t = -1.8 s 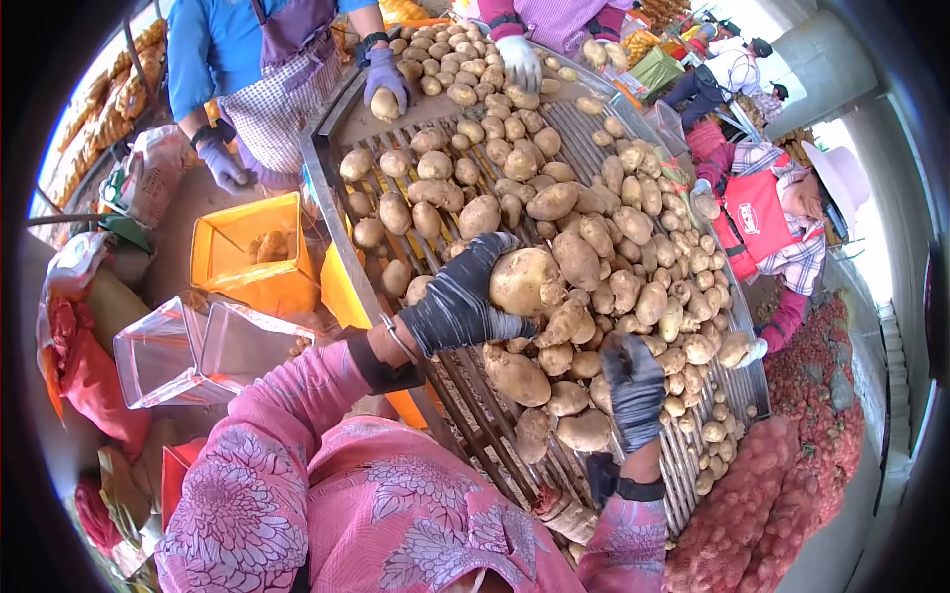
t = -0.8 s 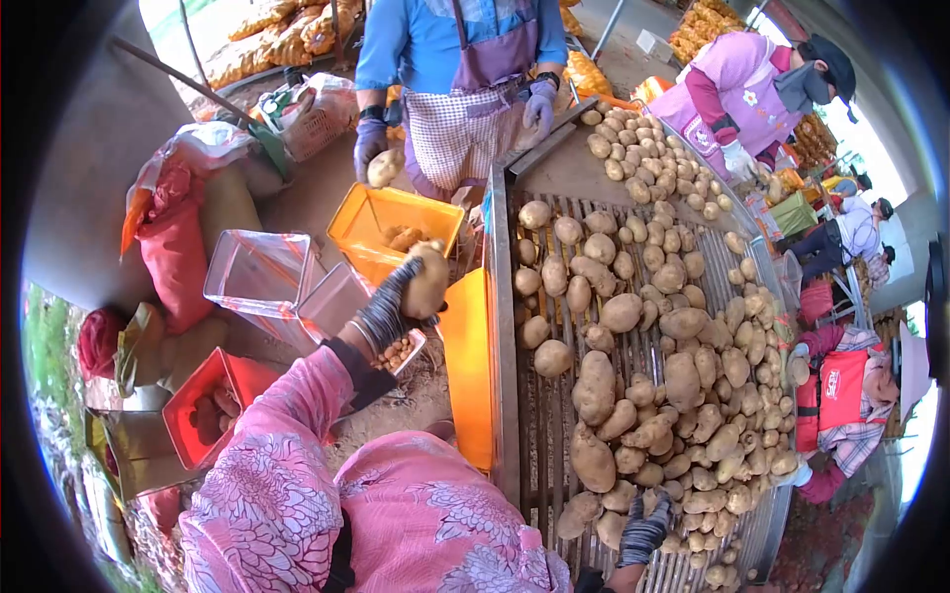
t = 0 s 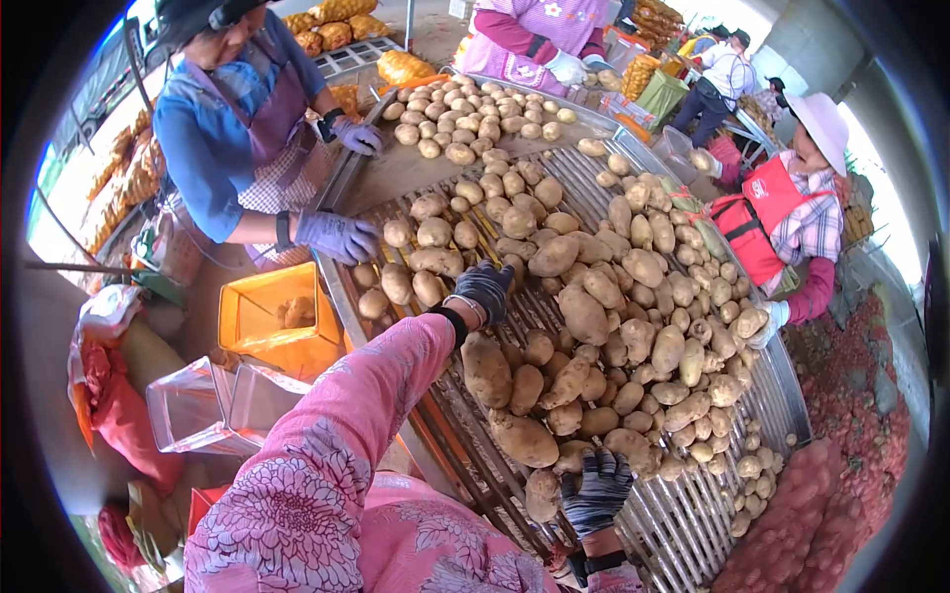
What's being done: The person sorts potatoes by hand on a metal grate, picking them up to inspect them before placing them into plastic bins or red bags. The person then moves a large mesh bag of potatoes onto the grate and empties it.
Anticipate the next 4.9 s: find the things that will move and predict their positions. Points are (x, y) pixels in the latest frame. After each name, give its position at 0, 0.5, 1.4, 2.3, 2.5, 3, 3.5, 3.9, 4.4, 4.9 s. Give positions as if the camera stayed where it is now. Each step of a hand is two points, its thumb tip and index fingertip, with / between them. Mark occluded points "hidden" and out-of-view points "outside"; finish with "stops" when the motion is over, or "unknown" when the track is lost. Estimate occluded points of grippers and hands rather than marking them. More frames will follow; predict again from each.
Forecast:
large round flat potato: (508, 273) (481, 272) (288, 315) (324, 324) (320, 319) (312, 329) (242, 387) (210, 518) hidden hidden
left hand: (503, 304)/(501, 268) (453, 240)/(498, 240) (257, 296)/(296, 292) (294, 347)/(314, 282) (281, 336)/(317, 289) (282, 342)/(303, 297) (212, 409)/(223, 352) (199, 526)/(191, 515) (457, 367)/(463, 339) (580, 329)/(590, 316)

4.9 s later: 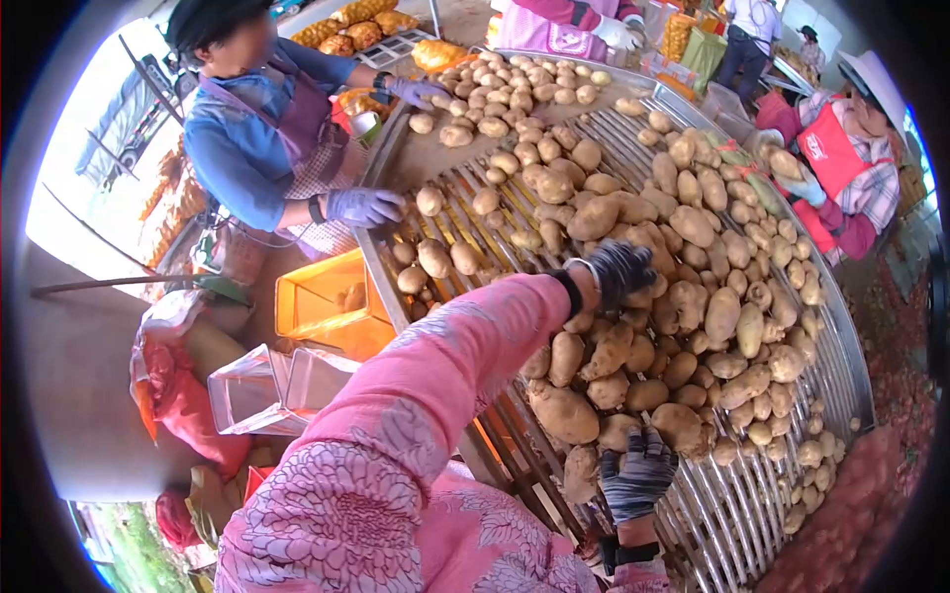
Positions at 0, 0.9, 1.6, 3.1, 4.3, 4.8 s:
large long blemished potato: (641, 285) (422, 339) (426, 347) (365, 329) (340, 325) (329, 330)
left hand: (623, 293)/(632, 278) (347, 298)/(407, 291) (385, 298)/(410, 295) (326, 291)/(364, 289) (301, 330)/(325, 292) (291, 336)/(314, 292)
right hand: (609, 451)/(634, 430) (611, 451)/(639, 427) (437, 276)/(440, 278) (336, 379)/(355, 299) (320, 381)/(347, 307) (316, 384)/(333, 309)

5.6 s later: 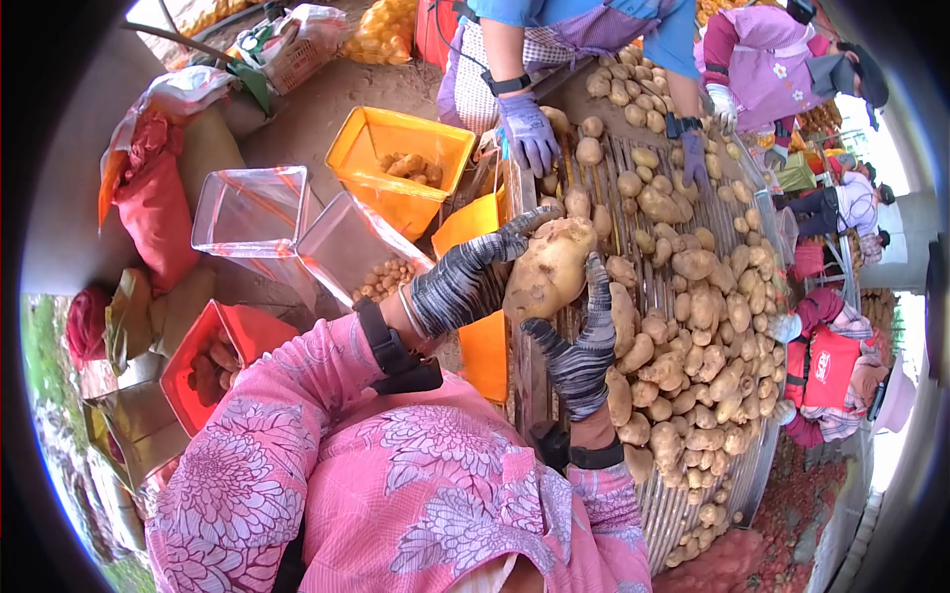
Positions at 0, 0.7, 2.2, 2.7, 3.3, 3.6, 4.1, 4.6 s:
large long blemished potato: (549, 270) (528, 253) (367, 164) (270, 248) hidden hidden hidden hidden
large tapered brown potato: (611, 389) (611, 389) (611, 389) (611, 389) (611, 389) (614, 404) (620, 340) (532, 258)
left hand: (533, 238)/(561, 213) (510, 238)/(543, 210) (353, 140)/(371, 146) (245, 224)/(271, 219) (415, 230)/(422, 210) (603, 402)/(626, 403) (643, 331)/(635, 330) (507, 192)/(566, 221)
right hand: (523, 323)/(591, 264) (607, 370)/(650, 339) (603, 417)/(640, 397) (607, 414)/(639, 402) (615, 407)/(641, 394) (611, 487)/(644, 478) (660, 442)/(676, 435) (597, 317)/(615, 282)

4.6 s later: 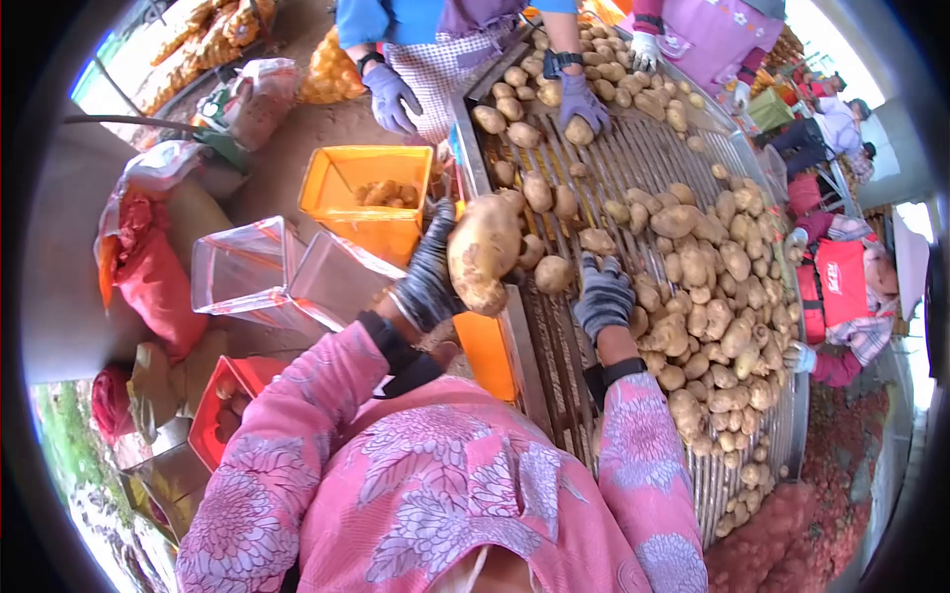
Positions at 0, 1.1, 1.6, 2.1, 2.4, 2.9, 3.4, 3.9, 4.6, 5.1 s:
large tapered brown potato: (484, 252) (432, 263) hidden hidden hidden hidden hidden hidden hidden hidden
small round potato: hidden hidden hidden hidden hidden hidden hidden hidden (646, 364) (654, 346)
left hand: (439, 196)/(506, 209) (392, 225)/(449, 230) (431, 186)/(448, 183) (665, 373)/(673, 356) (596, 280)/(611, 264) (626, 311)/(635, 302) (611, 357)/(634, 354) (608, 334)/(628, 319) (655, 339)/(652, 358) (655, 316)/(678, 351)
right hand: (580, 297)/(591, 258) (538, 274)/(538, 246) (653, 433)/(687, 422) (686, 401)/(702, 388) (660, 425)/(688, 409) (682, 408)/(690, 399) (656, 356)/(671, 331) (683, 360)/(695, 338) (665, 391)/(683, 360) (696, 397)/(716, 376)

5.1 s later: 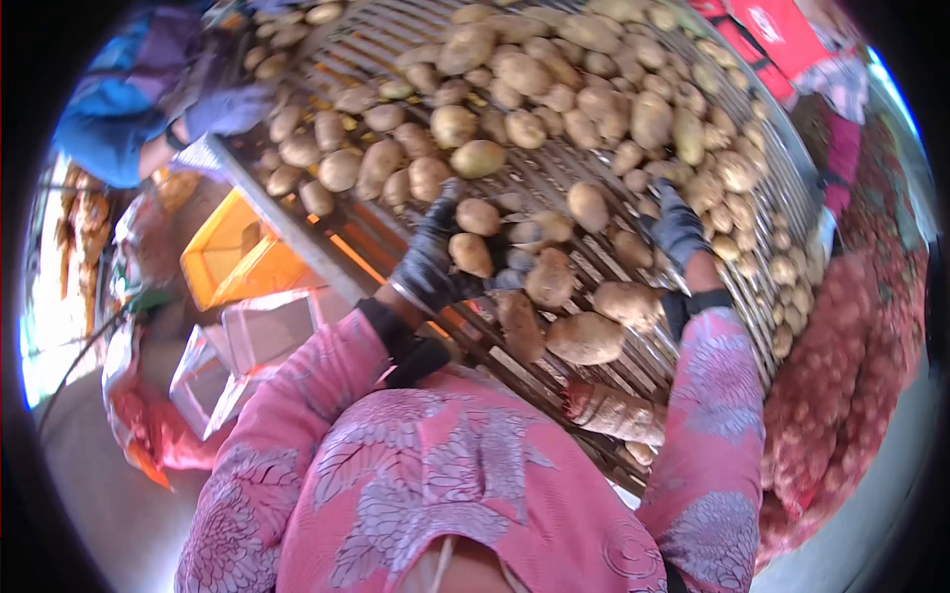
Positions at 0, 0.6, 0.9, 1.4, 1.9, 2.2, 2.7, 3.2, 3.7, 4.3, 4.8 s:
small round potato: (471, 254) (457, 260) (485, 260) (394, 272) (252, 347) hidden hidden hidden hidden hidden hidden
small round potato: (478, 216) (457, 223) (485, 223) (383, 234) hidden hidden hidden hidden hidden hidden hidden
small oval potato: hidden (613, 216) (573, 238) (426, 249) hidden hidden hidden hidden hidden hidden hidden
small round brown potato: hidden (602, 177) (566, 196) (557, 190) (444, 266) (388, 264) (422, 301) (451, 296) (422, 326) (301, 383) (277, 484)
broad potato with a knob: (585, 338) (585, 338) (585, 338) (585, 338) (585, 338) (585, 338) (585, 338) (537, 287) (531, 270) stops
long knobbly potato: (628, 305) (628, 305) (628, 305) hidden hidden hidden (632, 307) (542, 216) stops
medium rough round potato: (549, 277) (549, 277) (549, 277) (549, 277) (549, 277) (549, 277) (549, 277) (475, 230) (458, 225) stops
left hand: (451, 181)/(520, 200) (427, 187)/(496, 197) (449, 186)/(516, 195) (350, 206)/(412, 197) (232, 323)/(246, 306) (291, 314)/(313, 295) (431, 280)/(432, 277) (452, 246)/(458, 268) (419, 280)/(433, 292) (245, 339)/(287, 326) (260, 476)/(262, 474)
right hand: (645, 218)/(658, 179) (602, 209)/(599, 159) (563, 226)/(570, 172) (561, 210)/(557, 166) (463, 221)/(427, 253) (428, 221)/(379, 238) (634, 336)/(677, 305) (689, 262)/(696, 244) (718, 256)/(732, 239) (649, 248)/(670, 229) (588, 215)/(560, 216)

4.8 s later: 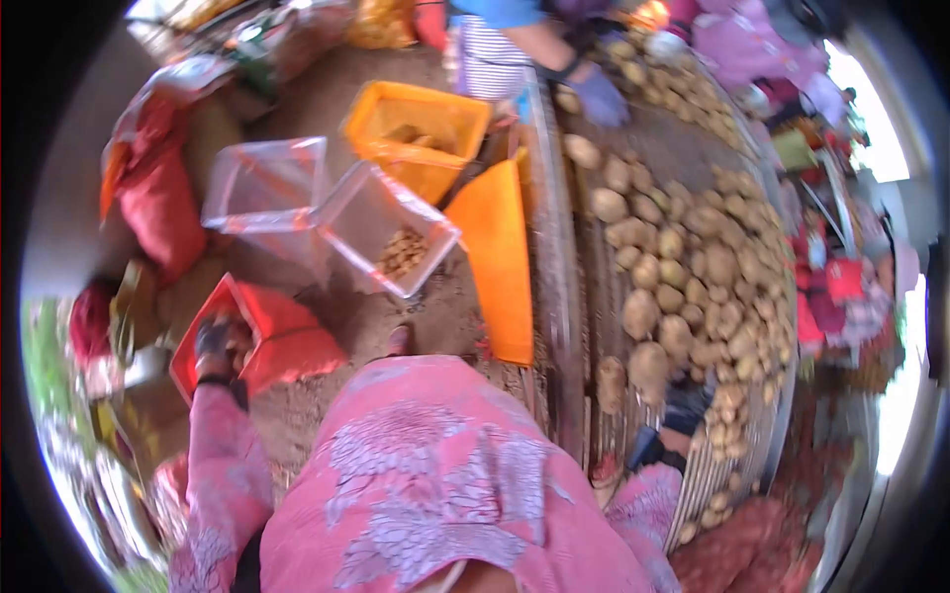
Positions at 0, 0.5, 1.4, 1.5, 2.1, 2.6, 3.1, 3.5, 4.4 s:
small oval brown potato: hidden (593, 299) (626, 323) (622, 310) (569, 234) (520, 219) (622, 344) (605, 358) hidden
small pale potato: hidden (624, 322) (665, 303) (660, 309) (671, 321) (664, 323) (655, 325) (637, 350) hidden
left hand: (228, 316)/(227, 315) (590, 264)/(608, 296) (659, 309)/(652, 325) (658, 278)/(657, 304) (585, 200)/(605, 216) (536, 191)/(539, 203) (660, 340)/(651, 340) (643, 344)/(627, 352) (384, 201)/(387, 186)
right hand: (713, 366)/(697, 355) (597, 321)/(613, 290) (670, 310)/(666, 299) (675, 305)/(672, 295) (687, 316)/(680, 310) (692, 339)/(686, 337) (673, 315)/(668, 310) (653, 326)/(644, 326) (655, 458)/(657, 453)

